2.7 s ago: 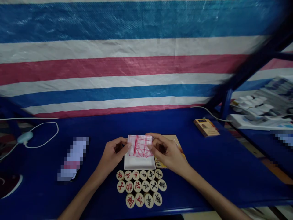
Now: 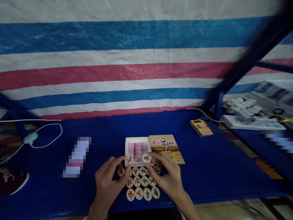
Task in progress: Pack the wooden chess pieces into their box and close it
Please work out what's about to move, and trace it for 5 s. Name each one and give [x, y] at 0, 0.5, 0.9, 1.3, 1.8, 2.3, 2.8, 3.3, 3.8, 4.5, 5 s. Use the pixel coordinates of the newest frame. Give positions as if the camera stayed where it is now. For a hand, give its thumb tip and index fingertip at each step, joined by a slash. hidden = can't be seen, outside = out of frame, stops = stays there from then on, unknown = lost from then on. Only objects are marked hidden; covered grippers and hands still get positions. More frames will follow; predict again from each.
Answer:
wooden chess piece with red character: [129, 161] [135, 161] [130, 158] [129, 159] [129, 160] stops
wooden chess piece with black character: [147, 158] [142, 162] [146, 158] [148, 159] stops
wooden chess piece with red character: [121, 172] [121, 172] [121, 172] [121, 172] [121, 172] [121, 172] [119, 171] [132, 158] [134, 157] [135, 161] [135, 161]
wooden chess piece with black character: [157, 170] [157, 170] [157, 170] [157, 170] [157, 170] [157, 170] [156, 170] [146, 157] [143, 157] [142, 160] [142, 160]
left hand: [125, 167]/[126, 160] [130, 167]/[133, 159] [125, 163]/[126, 156] [128, 161]/[134, 157] [127, 162]/[133, 158] [116, 169]/[120, 162] [117, 173]/[118, 167] [130, 161]/[131, 154] [133, 160]/[135, 154] [120, 164]/[127, 159] [118, 189]/[125, 183]
right hand: [150, 166]/[150, 158] [145, 168]/[143, 159] [150, 163]/[150, 154] [149, 165]/[143, 157] [151, 162]/[145, 155] [163, 168]/[158, 162] [162, 176]/[160, 168] [150, 160]/[149, 153] [146, 161]/[145, 155] [159, 166]/[154, 160] [163, 187]/[160, 178]

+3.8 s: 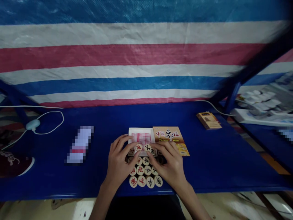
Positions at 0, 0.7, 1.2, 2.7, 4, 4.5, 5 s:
wooden chess piece with red character: [126, 171] [126, 171] [126, 171] [139, 146] stops
wooden chess piece with black character: [164, 171] [164, 171] [164, 172] [148, 146] [145, 144] stops
left hand: [137, 151]/[139, 145] [125, 154]/[132, 150] [122, 177]/[129, 172] [137, 151]/[141, 142] [130, 145]/[134, 143] [122, 155]/[126, 151] [121, 168]/[125, 161]
right hand: [151, 153]/[151, 146] [165, 158]/[159, 152] [167, 178]/[164, 169] [151, 151]/[149, 143] [156, 147]/[149, 141] [167, 157]/[162, 152] [165, 170]/[162, 161]

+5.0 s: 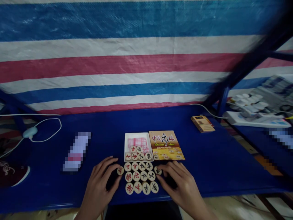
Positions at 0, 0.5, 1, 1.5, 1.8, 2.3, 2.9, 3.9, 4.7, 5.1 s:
wooden chess piece with red character: [120, 170] [124, 153] [128, 149] [128, 147] [128, 148] stops
wooden chess piece with black character: [158, 170] [151, 154] [147, 147] stops
wooden chess piece with red character: [130, 188] [130, 188] [130, 188] [130, 188] [130, 188] [130, 188] [130, 188] [134, 141] stops
wooden chess piece with black character: [154, 187] [154, 187] [154, 187] [154, 187] [154, 187] [154, 187] [154, 187] [142, 141] [140, 141] [139, 142]
left hand: [117, 175]/[121, 167] [122, 157]/[123, 150] [126, 151]/[128, 145] [127, 150]/[129, 144] [127, 150]/[130, 145] [126, 148]/[129, 142] [124, 189]/[122, 182] [133, 144]/[134, 139] [131, 141]/[132, 141] [121, 141]/[124, 140]
right hand: [160, 175]/[157, 166] [155, 159]/[153, 152] [150, 151]/[149, 144] [150, 150]/[147, 144] [151, 151]/[145, 146] [152, 152]/[146, 142] [159, 190]/[159, 176] [143, 145]/[141, 138] [143, 139]/[142, 140] [147, 141]/[139, 137]

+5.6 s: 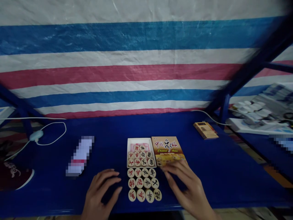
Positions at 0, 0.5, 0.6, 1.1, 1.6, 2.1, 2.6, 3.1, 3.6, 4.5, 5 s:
wooden chess piece with red character: [132, 196] [132, 196] [132, 195] [128, 197] [122, 184] [137, 158] [131, 147] [131, 148] [131, 147] [131, 147] hidden
wooden chess piece with black character: [157, 195] [157, 195] [158, 195] [160, 197] [162, 185] [144, 159] [148, 147] stops
wooden chess piece with red character: [132, 183] [132, 183] [132, 183] [132, 183] [132, 183] [132, 183] [132, 183] [132, 183] [132, 183] [137, 157] [137, 154]
wooden chess piece with black character: [155, 183] [155, 183] [155, 183] [155, 183] [155, 183] [155, 183] [155, 183] [155, 183] [155, 183] [144, 156] [144, 154]
left hand: [116, 185]/[121, 179] [126, 198]/[131, 194] [126, 199]/[129, 198] [126, 199]/[129, 200] [121, 186]/[123, 179] [135, 163]/[137, 153] [132, 149]/[131, 143] [128, 150]/[131, 143] [126, 186]/[125, 178] [134, 159]/[136, 152] [134, 157]/[136, 151]
right hand: [168, 176]/[162, 170] [165, 201]/[160, 195] [165, 203]/[160, 195] [164, 205]/[162, 197] [164, 189]/[161, 179] [148, 166]/[145, 156] [150, 149]/[148, 142] [154, 151]/[148, 144] [160, 192]/[158, 180] [147, 161]/[146, 152] [148, 159]/[145, 150]

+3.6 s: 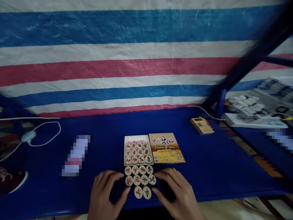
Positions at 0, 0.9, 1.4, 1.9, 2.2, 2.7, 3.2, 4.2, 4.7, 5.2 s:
wooden chess piece with red character: [129, 181] [134, 155] [133, 152] [133, 142] [133, 141] [133, 143] [132, 141] stops
wooden chess piece with black character: [152, 180] [141, 154] [141, 152] [140, 143] [141, 139] [140, 139] [140, 139] [140, 139] [138, 139] [138, 140]
left hand: [123, 185]/[122, 176] [131, 157]/[133, 150] [131, 155]/[132, 149] [132, 145]/[133, 140] [131, 143]/[134, 139] [129, 140]/[130, 139] [128, 139]/[128, 139] [130, 139]/[131, 139] [128, 139]/[131, 138] [128, 140]/[130, 139]
right hand: [157, 188]/[155, 177] [144, 158]/[142, 149] [144, 156]/[141, 147] [143, 147]/[140, 141] [143, 143]/[141, 137] [144, 141]/[141, 138] [145, 141]/[141, 140] [145, 143]/[139, 137] [145, 144]/[138, 137] [149, 138]/[144, 131]

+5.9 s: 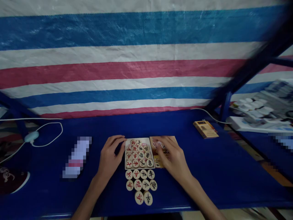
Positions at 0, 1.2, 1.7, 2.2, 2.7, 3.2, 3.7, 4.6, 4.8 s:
wooden chess piece with red character: [130, 185] [125, 169] [132, 145] [129, 143] stops
wooden chess piece with black character: [153, 185] [153, 171] [139, 146] [145, 141] stops
left hand: [123, 145]/[126, 142] [122, 174]/[125, 164] [131, 148]/[133, 141] [128, 144]/[129, 140] [128, 144]/[130, 142] [128, 144]/[130, 141] [125, 145]/[129, 142] [126, 180]/[126, 173] [124, 179]/[124, 171]
right hand: [158, 147]/[153, 142] [156, 176]/[153, 167] [142, 151]/[139, 143] [147, 143]/[147, 140] [146, 144]/[144, 141] [146, 148]/[135, 139] [154, 145]/[144, 137] [155, 180]/[152, 171] [157, 180]/[155, 171]

